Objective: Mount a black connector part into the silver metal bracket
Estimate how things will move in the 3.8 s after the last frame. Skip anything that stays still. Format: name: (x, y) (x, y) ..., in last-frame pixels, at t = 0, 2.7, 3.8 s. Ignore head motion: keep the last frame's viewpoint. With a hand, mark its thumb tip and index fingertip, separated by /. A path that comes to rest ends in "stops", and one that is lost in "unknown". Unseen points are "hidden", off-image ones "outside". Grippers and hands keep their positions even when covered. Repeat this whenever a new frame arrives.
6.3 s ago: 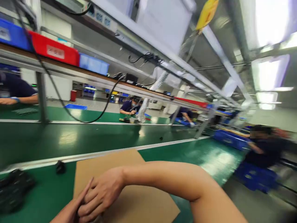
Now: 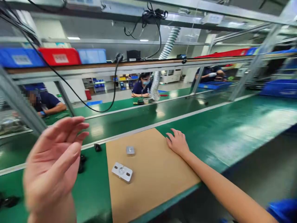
bunch of round black caps: hidden outside (50, 180)
left hand: (81, 139)/(72, 122) outside outside

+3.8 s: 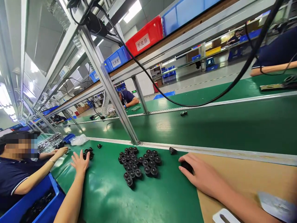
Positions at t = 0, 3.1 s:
round black connector cap: (187, 167) (186, 159)
right hand: (182, 166)/(181, 165) (183, 163)/(182, 157)

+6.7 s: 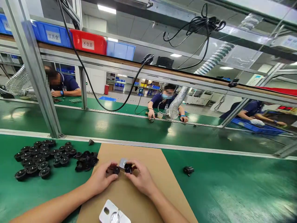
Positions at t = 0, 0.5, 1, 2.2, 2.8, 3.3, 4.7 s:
silver metal bracket with two slots: (114, 215) (114, 215) (114, 215) (114, 215) (114, 215) (114, 215) (112, 205)
round black connector cap: (129, 168) (126, 170) (123, 171) (123, 172) (124, 174) (124, 174) (134, 158)
black connector body: (116, 170) (117, 174) (116, 172) (116, 172) (117, 173) (117, 174) (130, 161)
left hand: (116, 177)/(119, 166) (118, 179)/(119, 173) (119, 177)/(122, 167) (119, 176)/(122, 165) (119, 178)/(123, 168) (120, 179)/(123, 168) outside/(123, 189)
right hand: (127, 174)/(125, 165) (126, 176)/(124, 166) (123, 178)/(122, 168) (124, 176)/(120, 168) (124, 179)/(122, 173) (127, 179)/(122, 171) (132, 162)/(135, 155)

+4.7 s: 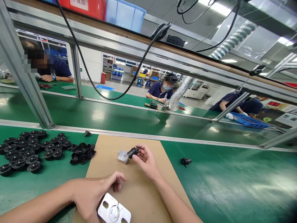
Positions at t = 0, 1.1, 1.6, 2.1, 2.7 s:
silver metal bracket with two slots: (114, 211) (122, 175) (123, 176) (123, 179) (122, 175)
small square silver block: (123, 157) (123, 157) (123, 157) (129, 154) (135, 153)
round black connector cap: (135, 151) (124, 166) (124, 169) (124, 175) (124, 171)
black connector body: (130, 154) (123, 171) (123, 173) (123, 179) (122, 175)
left hand: outside/(123, 184) (118, 175)/(118, 162) (117, 179)/(119, 162) (115, 186)/(119, 169) (115, 179)/(120, 166)
right hand: (133, 156)/(136, 147) (126, 173)/(123, 160) (128, 167)/(125, 155) (133, 161)/(129, 146) (135, 158)/(138, 144)

